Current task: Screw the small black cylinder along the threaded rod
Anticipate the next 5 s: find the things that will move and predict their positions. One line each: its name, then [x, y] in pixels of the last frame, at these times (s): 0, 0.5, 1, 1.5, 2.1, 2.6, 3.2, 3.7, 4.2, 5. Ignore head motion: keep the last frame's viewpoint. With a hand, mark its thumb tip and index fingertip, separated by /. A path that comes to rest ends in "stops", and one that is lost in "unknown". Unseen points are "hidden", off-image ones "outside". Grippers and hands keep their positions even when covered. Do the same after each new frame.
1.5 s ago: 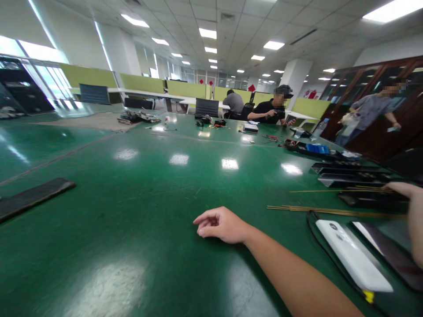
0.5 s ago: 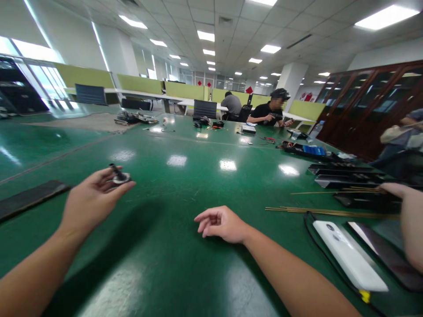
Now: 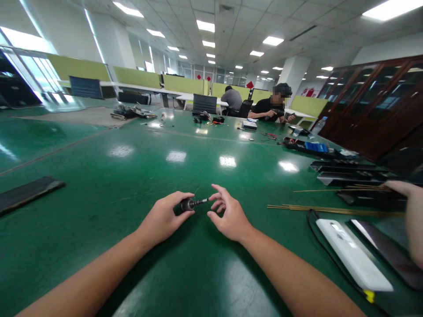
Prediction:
black and gray cylindrical part with threaded rod: [186, 205] [190, 210] [193, 214] [193, 215] [192, 216] [193, 213] [192, 213] [190, 212] [189, 211] [187, 208]
small black cylinder: [198, 203] [206, 211] [207, 214] [207, 216] [207, 216] [208, 214] [209, 213] [210, 212] [211, 211] [214, 208]
left hand: [192, 211]/[195, 198] [193, 215]/[198, 205] [196, 218]/[200, 207] [195, 221]/[199, 211] [194, 220]/[199, 210] [195, 218]/[199, 208] [194, 217]/[198, 208] [193, 217]/[196, 207] [192, 215]/[195, 205] [190, 213]/[192, 203]
right hand: [211, 214]/[212, 188] [205, 219]/[202, 205] [204, 219]/[200, 212] [203, 220]/[199, 216] [203, 220]/[200, 216] [203, 218]/[200, 214] [204, 218]/[201, 214] [205, 216]/[202, 212] [205, 214]/[203, 210] [208, 212]/[205, 208]

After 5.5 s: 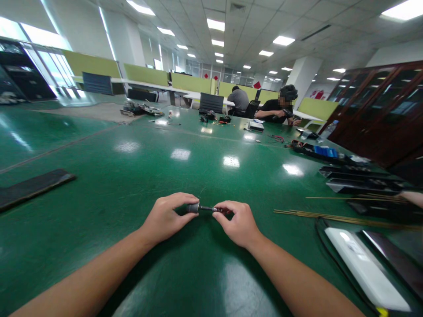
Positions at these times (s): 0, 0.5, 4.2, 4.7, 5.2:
black and gray cylindrical part with threaded rod: hidden hidden hidden [121, 188] [200, 212]
right hand: [217, 214]/[213, 210] [218, 212]/[215, 210] [209, 245]/[199, 232] [210, 235]/[203, 222] [218, 226]/[215, 196]

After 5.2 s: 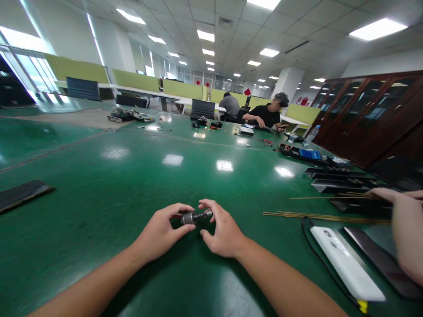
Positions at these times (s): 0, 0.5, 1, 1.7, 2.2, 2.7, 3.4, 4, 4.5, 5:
small black cylinder: [201, 216] [204, 219] [205, 221] [207, 221] [207, 221] [208, 219] [209, 216] [214, 214] stops
left hand: [194, 224]/[196, 211] [192, 224]/[196, 212] [194, 228]/[199, 215] [194, 226]/[198, 215] [193, 226]/[198, 213] [192, 224]/[196, 213] [189, 221]/[194, 210] stops
right hand: [206, 231]/[203, 202] [204, 225]/[201, 213] [202, 226]/[200, 220] [202, 225]/[200, 221] [203, 224]/[201, 221] [205, 223]/[203, 220] [206, 221]/[204, 217] [208, 218]/[206, 215] [209, 217]/[207, 215] [210, 216]/[209, 213]

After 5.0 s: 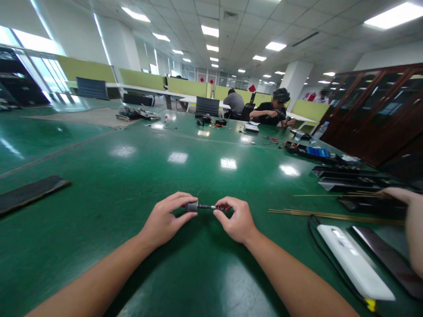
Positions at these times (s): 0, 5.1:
left hand: [195, 213]/[198, 201] [143, 181]/[138, 171]
right hand: [217, 211]/[215, 208] [209, 226]/[203, 217]

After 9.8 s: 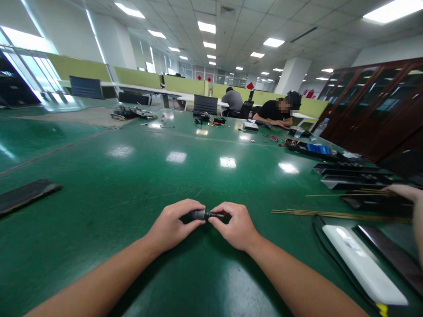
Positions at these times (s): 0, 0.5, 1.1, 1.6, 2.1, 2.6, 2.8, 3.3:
black and gray cylindrical part with threaded rod: [198, 215] [199, 214] [197, 212] [196, 210] [194, 209] [194, 209] [193, 208] [189, 204]
small black cylinder: [215, 215] [216, 215] [218, 213] [220, 212] [222, 211] [224, 211] stops
left hand: [202, 220]/[205, 210] [201, 220]/[204, 210] [200, 219]/[202, 207] [199, 218]/[201, 206] [198, 216]/[200, 204] [198, 216]/[200, 203] [197, 216]/[199, 202] [194, 209]/[193, 197]
right hand: [212, 218]/[211, 216] [213, 218]/[211, 216] [214, 216]/[212, 214] [215, 215]/[214, 213] [216, 214]/[215, 212] [217, 213]/[216, 211] [217, 212]/[216, 212] [219, 210]/[219, 211]

